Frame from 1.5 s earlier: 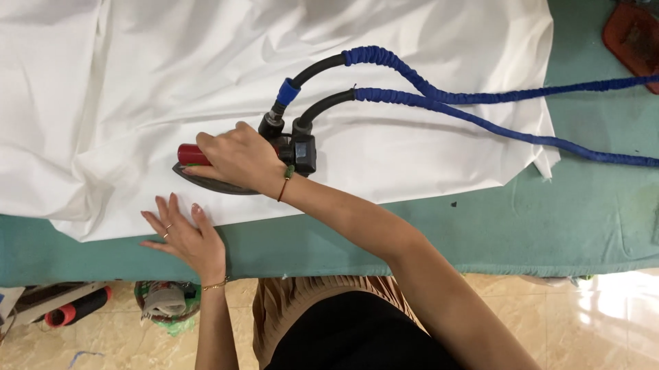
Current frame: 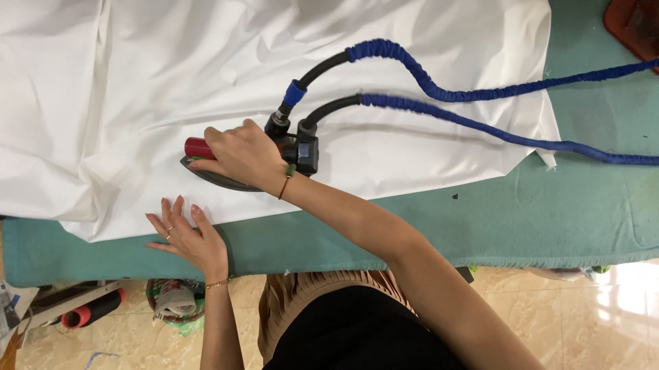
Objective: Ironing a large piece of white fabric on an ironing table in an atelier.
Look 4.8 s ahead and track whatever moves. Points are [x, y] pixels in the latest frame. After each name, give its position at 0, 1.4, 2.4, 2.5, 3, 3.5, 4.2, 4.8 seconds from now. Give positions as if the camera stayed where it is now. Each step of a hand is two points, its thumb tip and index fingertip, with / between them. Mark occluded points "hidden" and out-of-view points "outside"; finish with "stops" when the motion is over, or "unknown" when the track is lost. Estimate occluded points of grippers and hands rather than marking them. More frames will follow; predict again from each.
steam iron with red handle: [250, 160] [401, 139] [295, 167] [310, 168] [428, 146] [326, 152] [338, 150] [245, 176]
left hand: [194, 207]/[186, 199] [194, 215]/[200, 210] [200, 211]/[201, 207] [206, 210]/[204, 206] [207, 210]/[208, 208] [201, 209]/[201, 206] [182, 233]/[189, 227] [203, 247]/[207, 242]
right hand: [193, 169]/[226, 149] [373, 144]/[389, 116] [252, 179]/[284, 147] [265, 180]/[298, 152] [400, 151]/[421, 129] [288, 155]/[311, 123] [294, 153]/[325, 133] [198, 179]/[232, 162]

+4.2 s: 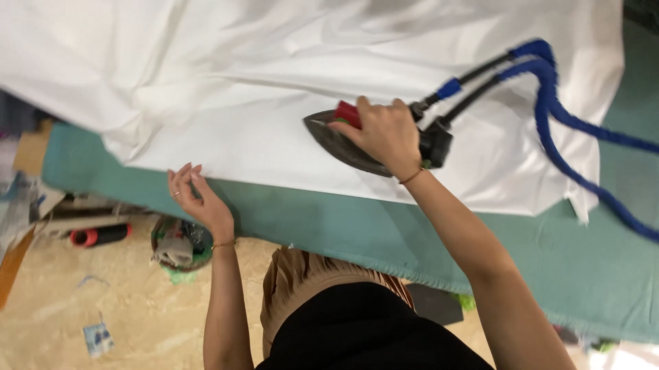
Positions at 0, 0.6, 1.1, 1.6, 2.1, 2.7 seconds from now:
steam iron with red handle: [376, 138] [277, 136] [346, 136] [450, 172] [564, 271] [637, 303]
large white fabric: [324, 77] [324, 77] [324, 77] [324, 77] [324, 77] [359, 70]
left hand: [198, 174]/[207, 171] [213, 194]/[218, 190] [223, 188]/[222, 185] [245, 173]/[224, 153] [233, 160]/[224, 146] [306, 140]/[305, 136]
right hand: [329, 130]/[365, 120] [230, 126]/[266, 120] [302, 130]/[337, 118] [423, 159]/[434, 149] [544, 272]/[558, 255] [426, 259]/[427, 227]

